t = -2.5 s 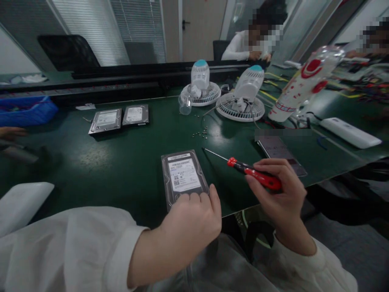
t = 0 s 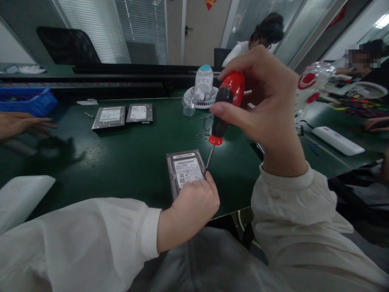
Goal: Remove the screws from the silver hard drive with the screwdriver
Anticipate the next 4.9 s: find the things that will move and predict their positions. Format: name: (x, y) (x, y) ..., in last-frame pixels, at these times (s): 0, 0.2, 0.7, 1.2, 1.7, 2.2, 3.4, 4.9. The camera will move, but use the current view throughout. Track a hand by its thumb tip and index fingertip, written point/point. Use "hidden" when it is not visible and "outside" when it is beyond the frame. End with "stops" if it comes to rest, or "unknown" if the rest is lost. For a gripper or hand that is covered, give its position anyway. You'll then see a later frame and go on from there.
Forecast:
red and black screwdriver: (220, 126) (222, 124) (228, 123) stops
right hand: (214, 111)/(215, 82) (223, 103)/(214, 77) (224, 96)/(217, 86) (222, 102)/(217, 76) (231, 99)/(219, 71) (232, 102)/(227, 54) (239, 97)/(223, 51) (232, 104)/(223, 69)

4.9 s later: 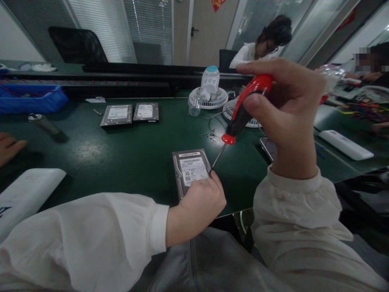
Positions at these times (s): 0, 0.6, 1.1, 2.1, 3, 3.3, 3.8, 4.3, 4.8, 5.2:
right hand: (245, 104)/(238, 70) (250, 99)/(240, 67) (262, 95)/(240, 68) (237, 104)/(239, 72) (240, 108)/(236, 78) (237, 105)/(235, 75) (232, 110)/(235, 77) (233, 110)/(238, 64) (240, 104)/(239, 68) (250, 103)/(247, 70)

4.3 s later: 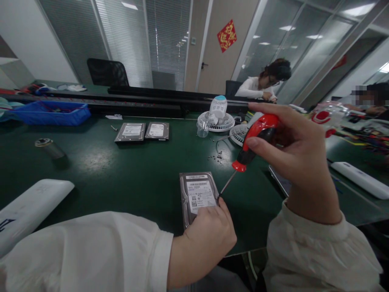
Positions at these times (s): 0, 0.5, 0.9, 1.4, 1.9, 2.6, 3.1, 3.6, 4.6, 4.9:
red and black screwdriver: (246, 155) (249, 154) (248, 153) (246, 153) (243, 154) (244, 155) (250, 157) (250, 158) (253, 158) (256, 160)
right hand: (243, 143)/(248, 106) (250, 138)/(249, 109) (259, 138)/(257, 111) (253, 140)/(250, 110) (249, 141)/(260, 116) (243, 141)/(253, 119) (252, 138)/(264, 120) (258, 138)/(258, 111) (271, 138)/(252, 123) (261, 137)/(254, 125)

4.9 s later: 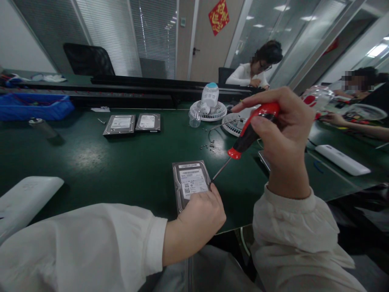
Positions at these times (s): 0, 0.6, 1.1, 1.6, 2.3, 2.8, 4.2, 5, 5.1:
red and black screwdriver: (243, 142) (240, 139) (238, 139) (237, 139) (238, 139) (239, 138) (235, 138) (240, 138) (238, 139)
right hand: (248, 119)/(241, 107) (250, 118)/(253, 92) (259, 113)/(258, 78) (255, 119)/(249, 84) (231, 127)/(242, 102) (243, 120)/(247, 95) (233, 129)/(249, 97) (247, 124)/(262, 104) (251, 122)/(263, 100)

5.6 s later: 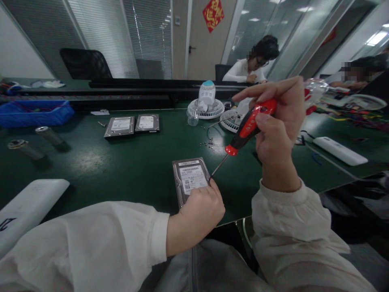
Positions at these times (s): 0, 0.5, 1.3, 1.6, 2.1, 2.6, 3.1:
red and black screwdriver: (239, 139) (237, 138) (232, 137) (238, 137) (233, 134) stops
right hand: (263, 117)/(258, 104) (253, 114)/(252, 84) (227, 130)/(246, 98) (258, 120)/(250, 100) (256, 116)/(251, 83) (250, 119)/(244, 86) (249, 118)/(244, 90)

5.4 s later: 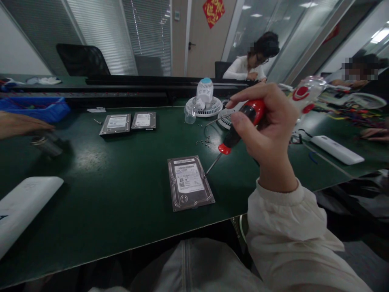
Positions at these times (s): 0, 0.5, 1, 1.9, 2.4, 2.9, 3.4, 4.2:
right hand: (234, 118)/(231, 102) (227, 120)/(228, 89) (221, 120)/(237, 77) (223, 119)/(236, 91) (220, 121)/(230, 90) (217, 127)/(229, 88) (221, 125)/(235, 93) (232, 121)/(246, 93)

